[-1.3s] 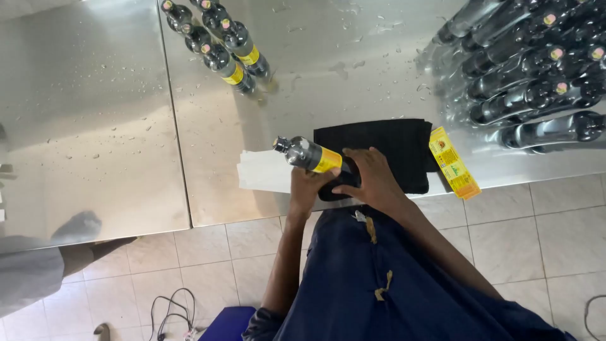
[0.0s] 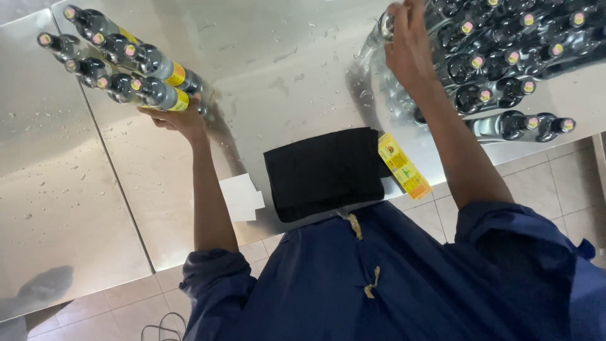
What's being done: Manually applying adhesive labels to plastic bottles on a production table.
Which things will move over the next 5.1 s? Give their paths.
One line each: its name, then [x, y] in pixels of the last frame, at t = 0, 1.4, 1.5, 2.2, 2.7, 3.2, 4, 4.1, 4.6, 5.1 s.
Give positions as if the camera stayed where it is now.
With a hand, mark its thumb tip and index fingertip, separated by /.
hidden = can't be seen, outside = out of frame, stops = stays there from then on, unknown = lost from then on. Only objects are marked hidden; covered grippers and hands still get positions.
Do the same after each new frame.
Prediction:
clear plastic bottle: [389, 33] [317, 169] [317, 169] [315, 166] [319, 167] [314, 168] stops
yellow adhesive label: [403, 166] [403, 166] [403, 166] [396, 160] [389, 158] [339, 185] [301, 197] [314, 208] [309, 204] [293, 201]
white backing paper strip: hidden hidden hidden hidden hidden hidden hidden hidden [302, 210] [264, 203]
left hand: [200, 94]/[136, 109] [296, 186]/[298, 166] [296, 186]/[299, 167] [325, 176]/[294, 154] [327, 176]/[301, 156] [324, 181]/[320, 168] [292, 184]/[281, 166] [311, 190]/[296, 167] [306, 213]/[301, 187] [249, 196]/[262, 181]
right hand: [387, 37]/[391, 17] [335, 190]/[342, 162] [341, 193]/[348, 166] [389, 169]/[391, 164] [400, 160]/[398, 151] [331, 189]/[339, 167] [349, 193]/[345, 184] [337, 194]/[340, 174] [319, 200]/[322, 186] [313, 199]/[317, 184]

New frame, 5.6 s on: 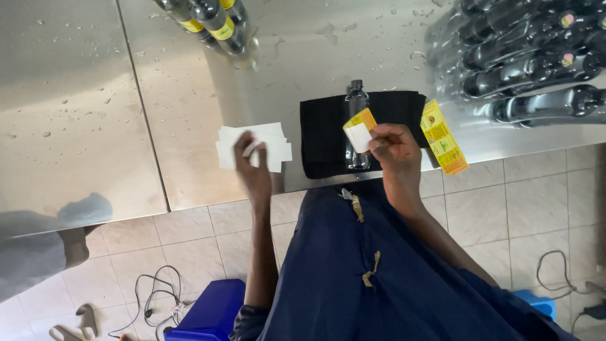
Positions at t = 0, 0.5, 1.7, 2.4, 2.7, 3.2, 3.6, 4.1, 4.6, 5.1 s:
clear plastic bottle: [357, 116] [357, 116] [357, 116] [357, 116] [357, 116] [357, 116] [357, 116] [357, 116] [360, 122] [369, 118]
yellow adhesive label: [360, 129] [340, 147] [357, 131] [359, 123] [358, 125] [357, 126] [357, 128] [357, 127] [358, 127] [366, 125]
left hand: [262, 144]/[247, 132] [333, 158]/[327, 142] [340, 133]/[336, 130] [345, 123]/[339, 125] [342, 124]/[337, 125] [342, 126]/[336, 127] [341, 128]/[336, 128] [342, 128]/[337, 129] [347, 127]/[341, 130] [350, 122]/[344, 120]
right hand: [371, 143]/[378, 130] [359, 160]/[358, 146] [372, 148]/[384, 137] [366, 121]/[373, 122] [365, 122]/[372, 123] [364, 125]/[371, 124] [364, 126]/[371, 125] [364, 126]/[371, 126] [361, 123]/[370, 126] [361, 157]/[366, 129]

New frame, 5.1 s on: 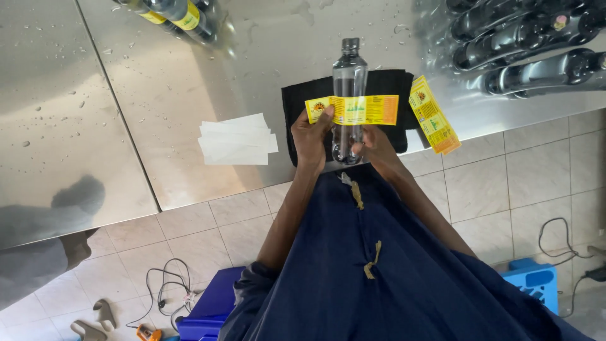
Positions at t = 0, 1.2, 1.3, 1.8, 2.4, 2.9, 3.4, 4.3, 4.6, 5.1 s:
clear plastic bottle: [349, 104] [329, 128] [326, 131] [315, 121] [299, 138] [293, 151] [294, 153] [218, 84] [165, 49] [166, 30]
yellow adhesive label: [351, 110] [350, 151] [346, 148] [329, 126] [330, 124] [316, 135] [317, 160] [232, 86] [176, 52] [176, 35]
left hand: [333, 108]/[328, 105] [316, 128]/[325, 115] [310, 124]/[331, 105] [296, 125]/[285, 97] [315, 123]/[280, 107] [310, 146]/[277, 124] [292, 164]/[272, 120] [237, 94]/[197, 77] [184, 50]/[130, 43] [203, 49]/[150, 46]
right hand: [347, 144]/[353, 112] [329, 158]/[344, 130] [324, 163]/[340, 129] [322, 162]/[326, 136] [324, 153]/[324, 134] [322, 151]/[309, 130] [294, 186]/[299, 136] [330, 130]/[340, 89] [427, 73]/[457, 39] outside

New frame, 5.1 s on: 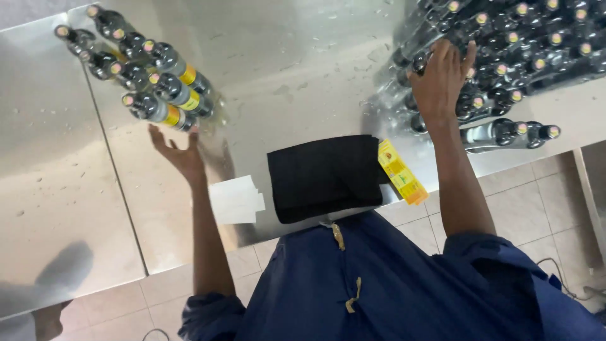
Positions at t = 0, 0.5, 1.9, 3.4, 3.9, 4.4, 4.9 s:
clear plastic bottle: [418, 72] [358, 155] [328, 178] [325, 171] stops
yellow adhesive label: [401, 172] [401, 172] [401, 172] [370, 196] [345, 196] [337, 201] [322, 204]
left hand: [196, 128]/[150, 128] [307, 191]/[306, 174] [304, 199]/[305, 181] [349, 193]/[341, 171] [333, 191]/[330, 177] [314, 195]/[310, 184] [297, 193]/[292, 178]
right hand: [406, 71]/[432, 54] [369, 130]/[388, 111] [318, 157]/[330, 143] [368, 195]/[375, 180] [338, 197]/[344, 176] [358, 187]/[351, 188] [350, 195]/[350, 194]

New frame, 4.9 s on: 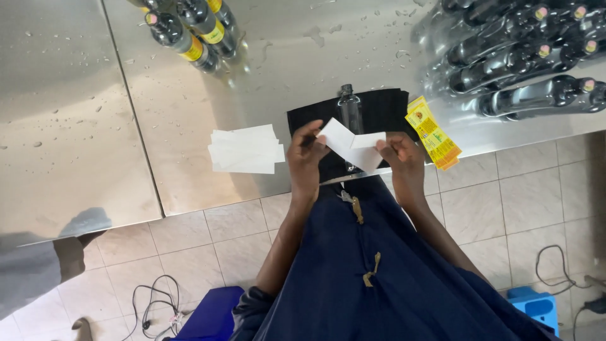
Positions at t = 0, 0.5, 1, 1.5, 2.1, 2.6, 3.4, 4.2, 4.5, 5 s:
yellow adhesive label: [352, 148] [337, 151] [354, 134] [350, 127] [375, 122] [354, 135] [356, 127] [352, 132] stops
white backing paper strip: hidden hidden [319, 155] [259, 144] [252, 142] hidden hidden hidden hidden hidden
left hand: [324, 136]/[319, 122] [332, 140]/[318, 119] [330, 153]/[334, 139] [224, 144]/[236, 137] [368, 158]/[360, 132] [339, 137]/[332, 135] [344, 127]/[336, 130] [337, 135]/[331, 134] stops
right hand: [381, 144]/[379, 144] [350, 144]/[352, 137] [329, 154]/[328, 147] [394, 124]/[395, 122] [362, 145]/[367, 139] [369, 145]/[361, 152] [365, 121]/[371, 125] [360, 126]/[366, 127] stops

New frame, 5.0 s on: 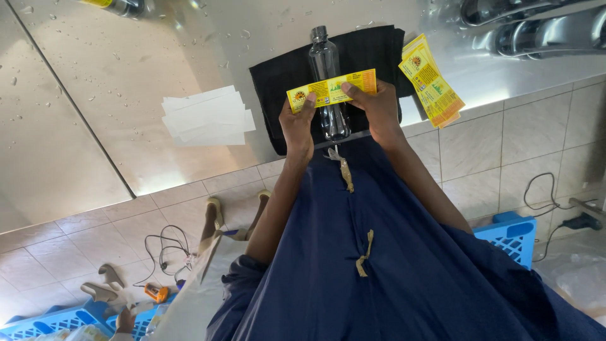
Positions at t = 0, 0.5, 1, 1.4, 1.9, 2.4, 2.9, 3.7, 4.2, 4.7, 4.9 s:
clear plastic bottle: [329, 84] [329, 84] [329, 84] [327, 86] [335, 77] [336, 87] [307, 117] [273, 127] [268, 149] [250, 173] [235, 173]
yellow adhesive label: [331, 90] [332, 90] [331, 90] [331, 90] [338, 95] [342, 110] [333, 132] [304, 110] [304, 127] [283, 158] [269, 165]
left hand: [313, 96]/[307, 93] [313, 97]/[307, 95] [314, 96]/[308, 95] [318, 94]/[311, 97] [319, 95]/[310, 82] [314, 122]/[313, 114] [280, 107]/[292, 84] [276, 108]/[245, 77] [294, 146]/[255, 95] [237, 186]/[231, 116] [212, 179]/[218, 116]
right hand: [341, 85]/[348, 83] [341, 85]/[347, 85] [341, 85]/[347, 83] [338, 85]/[347, 85] [327, 137]/[341, 91] [316, 133]/[328, 106] [308, 151]/[326, 109] [329, 129]/[345, 103] [308, 141]/[303, 118] [261, 186]/[268, 134] [255, 197]/[258, 147]

